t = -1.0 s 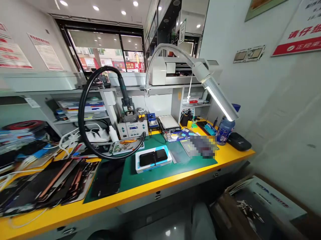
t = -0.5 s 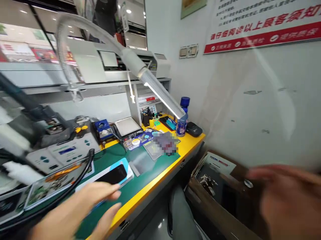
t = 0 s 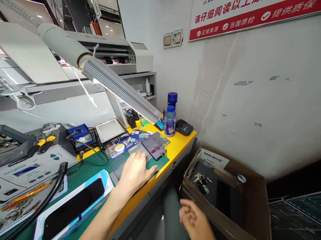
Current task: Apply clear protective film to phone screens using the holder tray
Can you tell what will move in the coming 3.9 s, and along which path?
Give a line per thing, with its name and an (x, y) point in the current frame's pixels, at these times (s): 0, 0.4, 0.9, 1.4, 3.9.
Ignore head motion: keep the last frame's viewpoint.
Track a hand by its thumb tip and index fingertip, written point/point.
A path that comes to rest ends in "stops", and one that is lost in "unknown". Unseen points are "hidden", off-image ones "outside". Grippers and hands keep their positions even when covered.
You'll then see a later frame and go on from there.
dark smartphone: (153, 147) (153, 147) (169, 131) (159, 141) (160, 142)
clear plastic film sheet: (120, 168) (126, 166) (119, 166) (99, 158) outside
left hand: (154, 166)/(146, 157) (135, 177)/(126, 173) (123, 169)/(124, 177) (82, 162)/(91, 164) unknown
right hand: (179, 210)/(179, 203) (154, 159)/(159, 144) (163, 137)/(166, 134) (161, 152)/(165, 139) outside

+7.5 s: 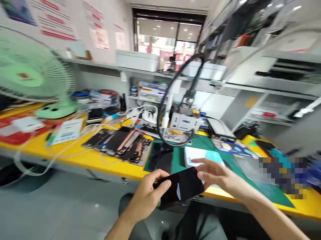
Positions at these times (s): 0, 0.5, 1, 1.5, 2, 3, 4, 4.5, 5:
black phone screen with flex cable: (180, 187) (215, 158) (209, 157) (210, 158) (208, 156) stops
clear protective film: (253, 170) (253, 170) (253, 170) (253, 169) (247, 157) (209, 154) stops
left hand: (172, 180)/(173, 183) (214, 166)/(209, 155) (210, 164)/(205, 150) (209, 163)/(204, 151) (200, 151)/(200, 144) (193, 155)/(197, 156) (194, 156)/(198, 158) (192, 157)/(198, 158) (191, 161)/(197, 158)
right hand: (200, 171)/(193, 162) (241, 156)/(236, 155) (258, 178)/(266, 174) (262, 181)/(265, 175) (262, 152)/(260, 155) (215, 148)/(216, 156) (191, 170)/(195, 156) (214, 173)/(214, 157) (199, 173)/(200, 156)

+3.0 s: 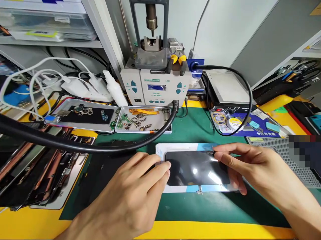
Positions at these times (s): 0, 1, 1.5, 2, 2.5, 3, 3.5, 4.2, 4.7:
left hand: (159, 180)/(171, 175) (160, 184)/(173, 181) (158, 179)/(174, 176) (157, 189)/(172, 177) (156, 185)/(171, 175) (178, 209)/(189, 186) (180, 208)/(187, 186) (179, 208)/(189, 185) (183, 209)/(191, 187)
right hand: (215, 152)/(213, 156) (151, 222)/(170, 169) (207, 201)/(209, 164) (172, 220)/(180, 167) (215, 193)/(216, 160) (229, 214)/(214, 179) (226, 165)/(205, 154) (208, 162)/(197, 141) (213, 161)/(199, 142)

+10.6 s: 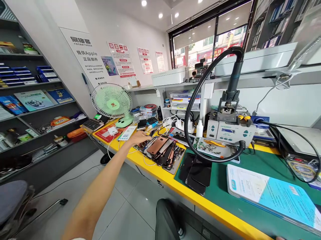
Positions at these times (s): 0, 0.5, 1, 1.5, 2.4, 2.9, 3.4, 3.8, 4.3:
black phone screen with metal back: (145, 142) (180, 164) (238, 197) (266, 209) (194, 173) (198, 171) stops
glossy black phone screen: hidden hidden hidden hidden (161, 142) (148, 136) (167, 149) (182, 160) (241, 188)
left hand: (150, 134)/(147, 136) (177, 158)/(184, 164) (220, 185)/(208, 192) (238, 191)/(232, 205) (162, 144)/(159, 144) (149, 133)/(155, 140) (159, 149)/(179, 151) (179, 156)/(200, 162) (246, 173)/(274, 208)

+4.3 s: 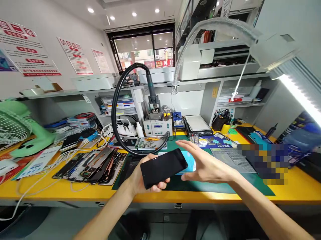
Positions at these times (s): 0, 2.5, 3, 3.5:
glossy black phone screen: (164, 168) (175, 160) stops
right hand: (183, 176)/(175, 143) (238, 177)/(239, 162) (242, 161)/(252, 170) (255, 161)/(251, 162)

